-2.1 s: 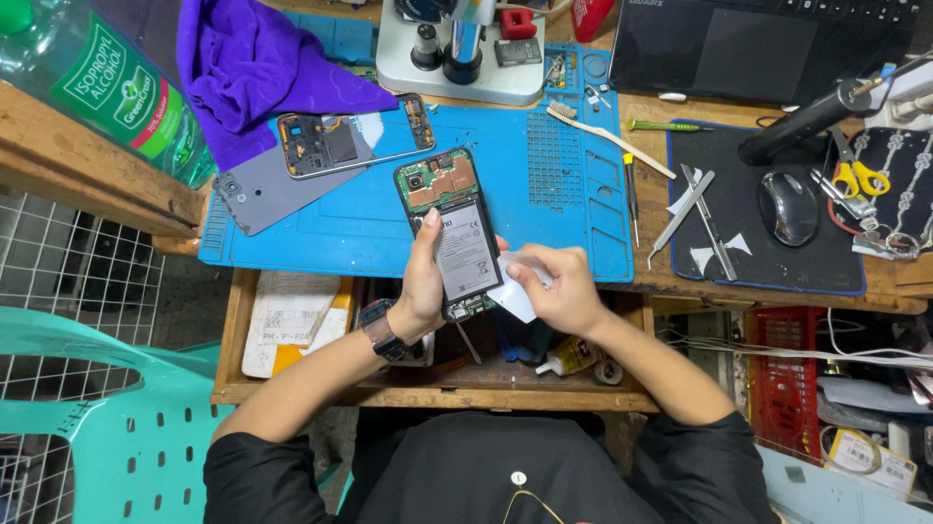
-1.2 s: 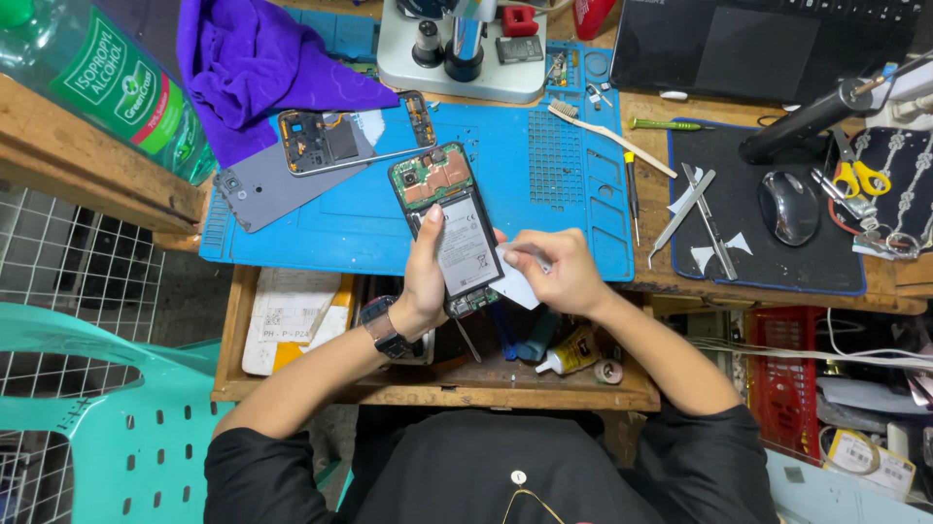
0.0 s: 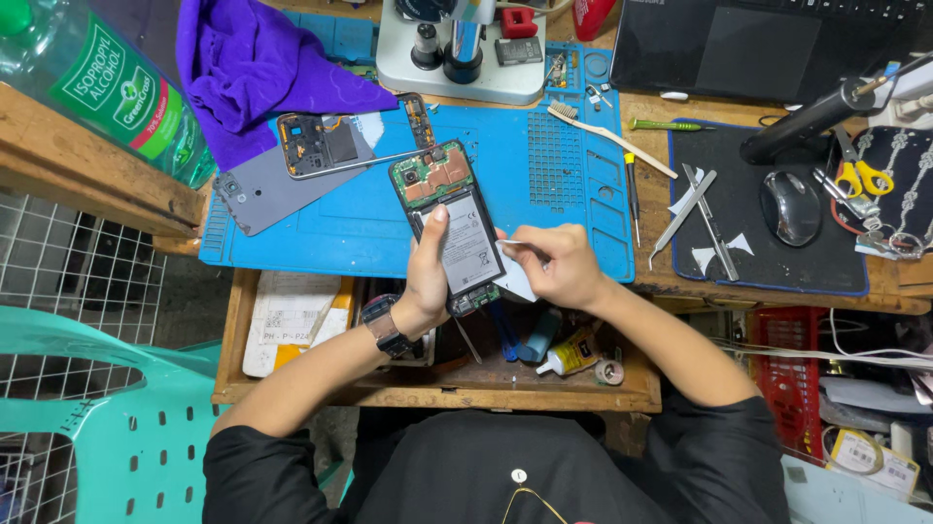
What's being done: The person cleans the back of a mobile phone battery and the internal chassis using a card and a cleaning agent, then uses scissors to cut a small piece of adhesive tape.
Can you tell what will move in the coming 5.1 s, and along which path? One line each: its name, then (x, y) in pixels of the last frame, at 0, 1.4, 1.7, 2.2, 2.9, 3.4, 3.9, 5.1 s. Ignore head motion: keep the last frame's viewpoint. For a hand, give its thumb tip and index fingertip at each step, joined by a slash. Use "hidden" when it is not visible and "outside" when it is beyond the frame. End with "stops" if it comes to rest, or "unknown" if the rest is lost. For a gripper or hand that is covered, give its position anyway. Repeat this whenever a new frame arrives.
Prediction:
opened phone with exposed battery: (449, 229) (465, 214) (445, 219) (450, 216) (437, 231) (440, 238) stops
white plastic card: (519, 274) (543, 243) (525, 231) (531, 209) (516, 235) (515, 246) (504, 246) (499, 247)
red Fuji fluid can: (592, 15) (592, 15) (592, 15) outside (657, 183) (561, 265) (532, 251) (511, 246)
left hand: (437, 207)/(477, 212) (401, 167)/(506, 196) (387, 179)/(481, 197) (412, 194)/(477, 189) (396, 204)/(469, 208) (402, 208)/(475, 217) stops
right hand: (513, 246)/(506, 248) (539, 217)/(521, 220) (628, 25)/outside outside (634, 192)/(669, 136) (560, 293)/(552, 223) (547, 281)/(512, 206) (531, 273)/(499, 200)

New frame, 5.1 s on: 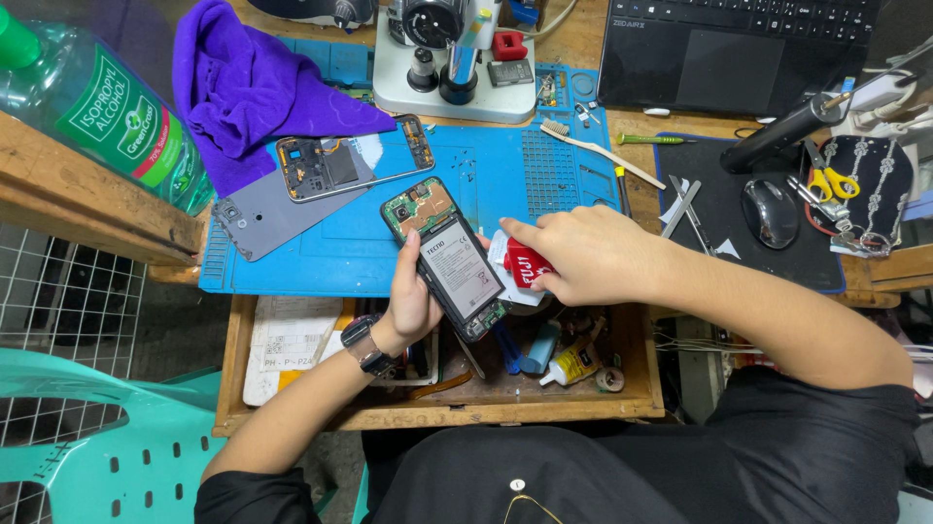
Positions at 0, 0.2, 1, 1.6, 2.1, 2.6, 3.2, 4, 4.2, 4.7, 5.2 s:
white plastic card: (503, 265) (502, 266) (500, 264) (520, 261) (524, 265) (525, 266) (521, 263) (512, 280) (511, 280) (517, 279) (519, 281)
red Fuji fluid can: (529, 265) (529, 266) (533, 264) (610, 6) (585, 5) (586, 13) (578, 26) stops
left hand: (411, 228)/(481, 237) (411, 229)/(480, 238) (402, 225)/(475, 234) (399, 220)/(474, 228) (400, 218)/(476, 226) (400, 220)/(476, 226) (388, 217)/(475, 227) (395, 227)/(474, 245) (401, 229)/(472, 242) (389, 227)/(470, 242) (399, 226)/(477, 246)
right hand: (538, 289)/(503, 220) (538, 290)/(504, 222) (539, 292)/(503, 220) outside (566, 11)/outside (569, 10)/outside (556, 199)/(545, 199) (516, 274)/(515, 286) (514, 272)/(514, 283) (519, 283)/(512, 295) (514, 286)/(502, 294)

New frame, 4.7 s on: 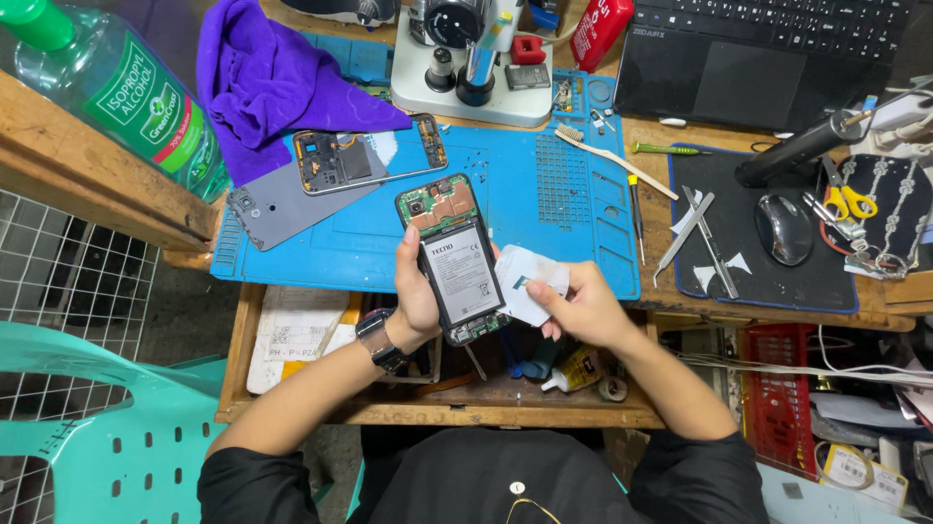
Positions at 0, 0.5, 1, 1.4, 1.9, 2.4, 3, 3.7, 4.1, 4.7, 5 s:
opened phone with exposed battery: (453, 259) (457, 259) (451, 251) (449, 252) (454, 254) (449, 249) (446, 247) (453, 241) (454, 239) (461, 240) (474, 245)
white plastic card: (529, 281) (531, 283) (523, 277) (519, 278) (531, 273) (526, 269) (519, 261) (527, 257) (528, 254) (534, 257) (544, 265)
left hand: (405, 222)/(484, 241) (415, 222)/(491, 245) (407, 213)/(484, 233) (405, 213)/(482, 229) (409, 216)/(485, 229) (422, 228)/(485, 233) (437, 225)/(483, 233) (444, 218)/(489, 223) (456, 225)/(493, 229) (462, 228)/(500, 230) (426, 208)/(508, 213)
right hand: (530, 285)/(523, 297) (525, 288)/(513, 295) (520, 274)/(509, 276) (515, 274)/(508, 281) (518, 280)/(508, 281) (515, 271)/(503, 256) (511, 260)/(500, 249) (518, 252)/(507, 242) (520, 252)/(510, 243) (525, 258)/(519, 257) (540, 267)/(531, 274)

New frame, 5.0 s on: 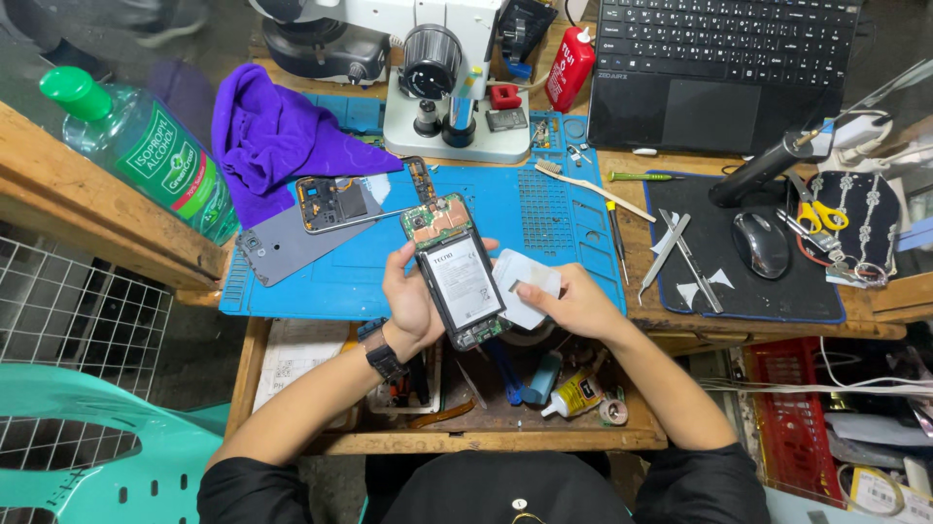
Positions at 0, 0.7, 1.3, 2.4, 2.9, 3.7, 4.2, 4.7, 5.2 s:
white plastic card: (525, 287) (527, 297) (526, 313) (532, 290) (532, 287) (530, 288) (527, 286) (528, 291) (526, 299)
yellow-handled scissors: (815, 210) (815, 210) (815, 210) (815, 210) (815, 210) (826, 204) (876, 207) (690, 298) (569, 347)
left hand: (408, 240)/(485, 239) (400, 235)/(470, 217) (411, 237)/(483, 229) (416, 241)/(471, 219) (417, 243)/(468, 218) (417, 246)/(466, 222) (413, 246)/(459, 220) (415, 248)/(462, 224) (414, 248)/(464, 226)
right hand: (521, 289)/(515, 297) (670, 273)/(638, 286) (518, 311)/(515, 302) (698, 224)/(707, 207) (717, 248)/(724, 237) (826, 221)/(849, 217) (875, 246)/(903, 240) (671, 326)/(675, 288) (557, 378)/(556, 338)

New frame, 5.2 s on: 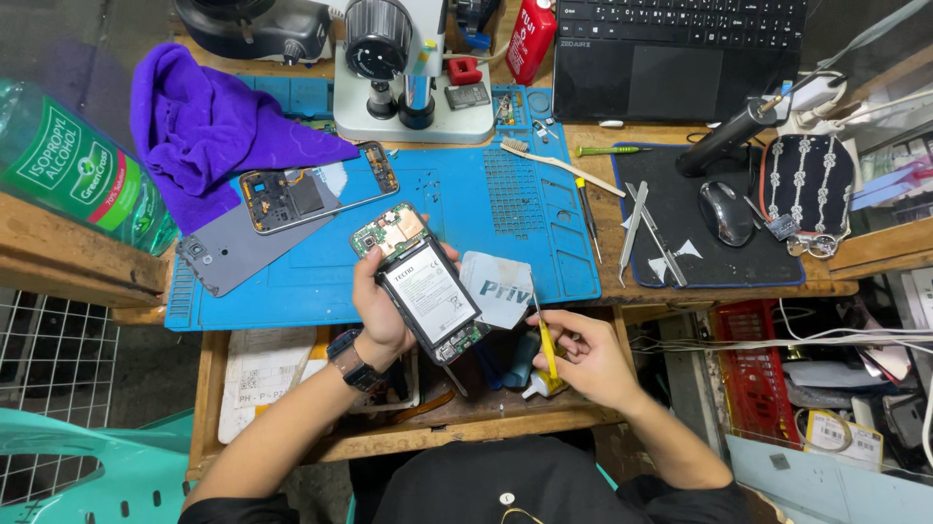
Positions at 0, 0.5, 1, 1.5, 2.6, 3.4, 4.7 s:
opened phone with exposed battery: (420, 284) (417, 282) (419, 283) (424, 286) (531, 182) (444, 227) (453, 275)
white plastic card: (497, 288) (495, 289) (497, 294) (500, 306) (593, 216) (523, 255) (520, 298)
yellow-handled scissors: (544, 332) (542, 335) (547, 337) (543, 337) (644, 246) (766, 182) (750, 191)
left hand: (375, 245)/(427, 217) (377, 244)/(429, 216) (380, 242)/(433, 216) (396, 243)/(447, 221) (526, 117)/(567, 171) (425, 187)/(475, 160) (432, 237)/(479, 213)
right hand: (535, 364)/(530, 324) (536, 363)/(530, 321) (544, 361)/(537, 331) (542, 362)/(536, 339) (635, 268)/(618, 256) (779, 190)/(776, 191) (505, 284)/(497, 280)

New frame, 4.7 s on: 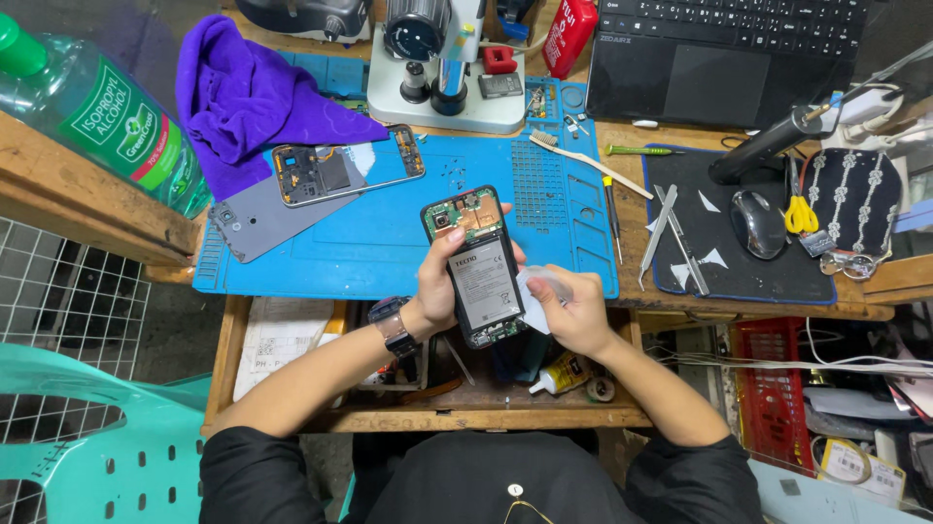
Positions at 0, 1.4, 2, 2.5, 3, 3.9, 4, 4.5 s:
white plastic card: (541, 297) (537, 278) (536, 276) (535, 270) stops
left hand: (459, 226)/(508, 207) (461, 211)/(505, 222) stops
right hand: (528, 281)/(520, 277) (524, 262)/(516, 261) (521, 261)/(515, 263) (525, 253)/(517, 251) (523, 254)/(518, 259) (516, 249)/(510, 246) (515, 245)/(509, 242) (515, 248)/(516, 255)

